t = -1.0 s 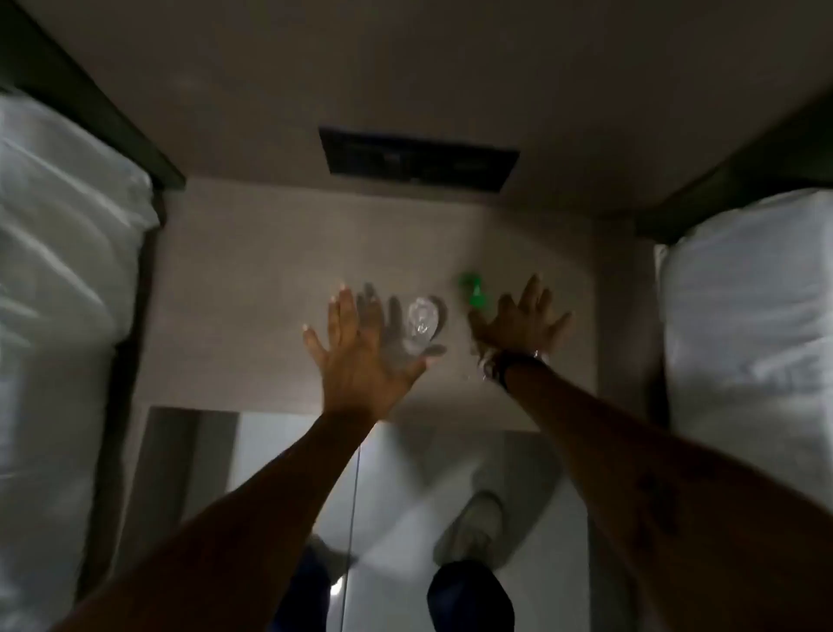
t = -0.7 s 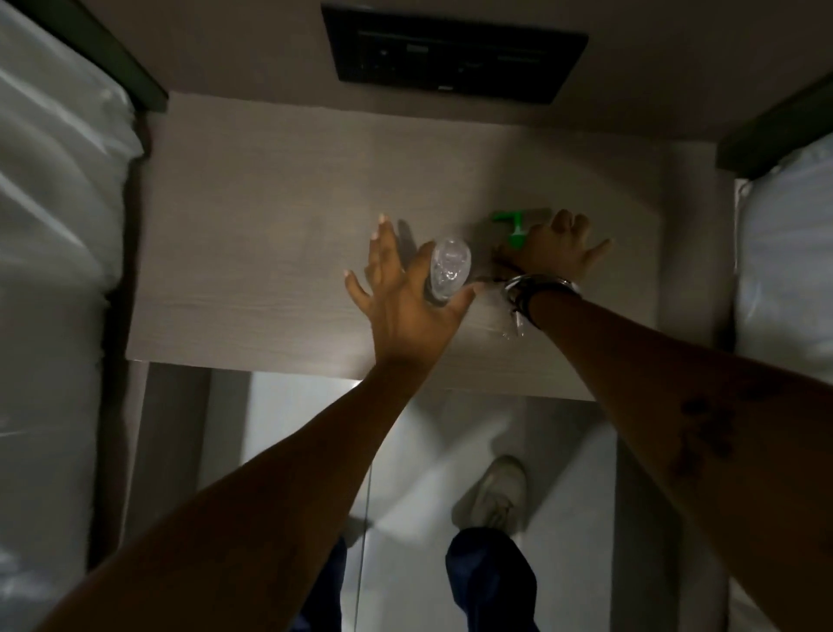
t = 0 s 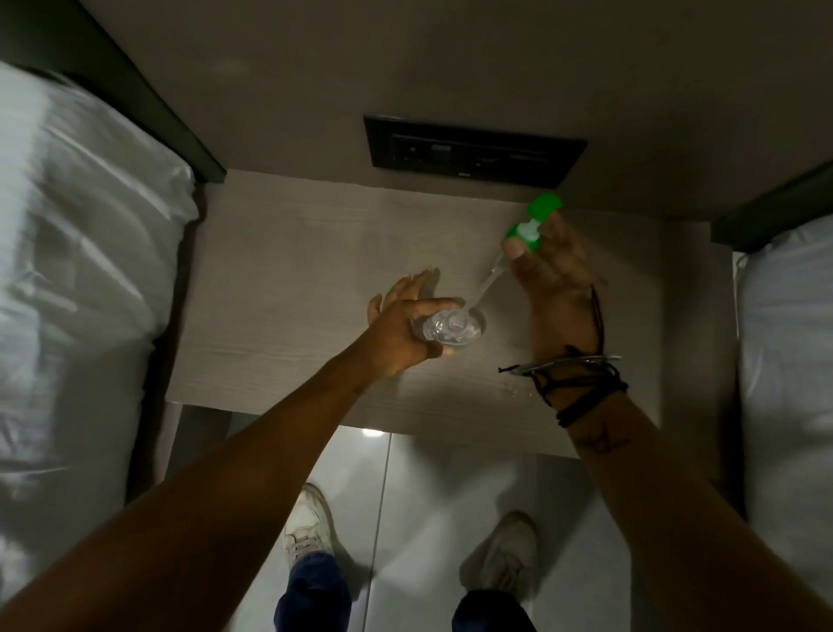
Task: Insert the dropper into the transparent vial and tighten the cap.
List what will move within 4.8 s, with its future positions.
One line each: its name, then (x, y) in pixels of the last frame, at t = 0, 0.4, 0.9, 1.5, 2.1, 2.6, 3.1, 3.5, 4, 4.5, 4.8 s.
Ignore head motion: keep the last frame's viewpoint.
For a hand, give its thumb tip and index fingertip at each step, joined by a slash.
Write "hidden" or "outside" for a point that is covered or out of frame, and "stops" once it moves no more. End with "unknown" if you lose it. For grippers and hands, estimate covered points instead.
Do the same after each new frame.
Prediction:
green pump dropper cap: (530, 228) (459, 294) (458, 307) (460, 316) (461, 313) (462, 315) stops
left hand: (452, 353)/(460, 297) (452, 353)/(453, 303) (459, 345)/(460, 295) (447, 345)/(455, 301) (463, 349)/(459, 289) (461, 346)/(458, 303) (463, 343)/(460, 303) (462, 343)/(461, 300) (461, 343)/(460, 302) (465, 342)/(464, 298) (463, 336)/(461, 296)
right hand: (503, 243)/(519, 220) (449, 317)/(462, 285) (453, 326)/(459, 291) (413, 343)/(449, 292) (451, 331)/(453, 305) (445, 334)/(457, 307) (429, 334)/(462, 296) (430, 337)/(462, 291) (445, 332)/(459, 306) (444, 323)/(465, 306) (453, 319)/(468, 318)

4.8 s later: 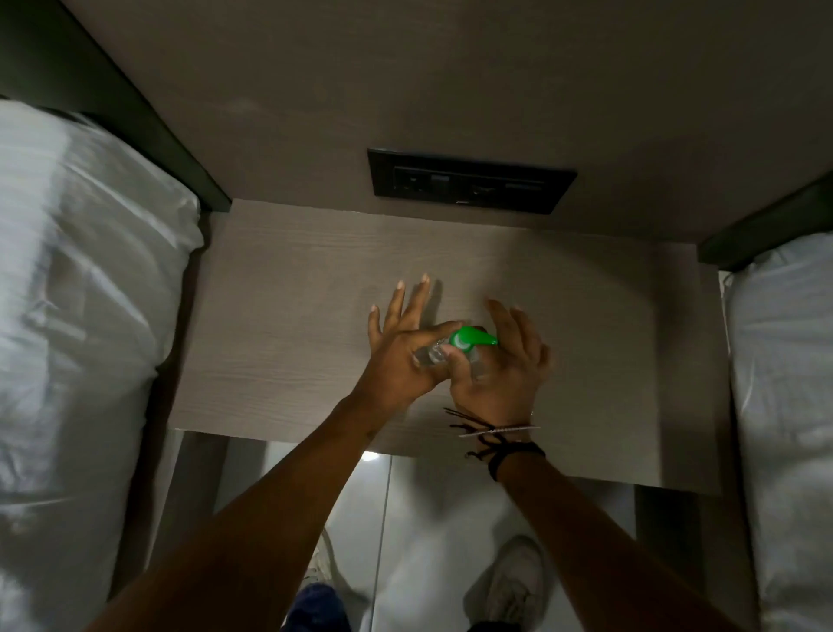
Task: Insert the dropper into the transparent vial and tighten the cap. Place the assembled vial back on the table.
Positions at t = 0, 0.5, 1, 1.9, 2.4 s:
small transparent vial: (446, 351) (459, 363) (459, 363) (452, 359) (464, 361)
left hand: (463, 358)/(460, 319) (413, 321)/(389, 210) (415, 290)/(390, 25) (468, 361)/(464, 345) (470, 356)/(463, 343)
right hand: (454, 342)/(468, 340) (546, 368)/(598, 297) (556, 204)/(634, 57) (475, 357)/(491, 361) (476, 354)/(502, 353)

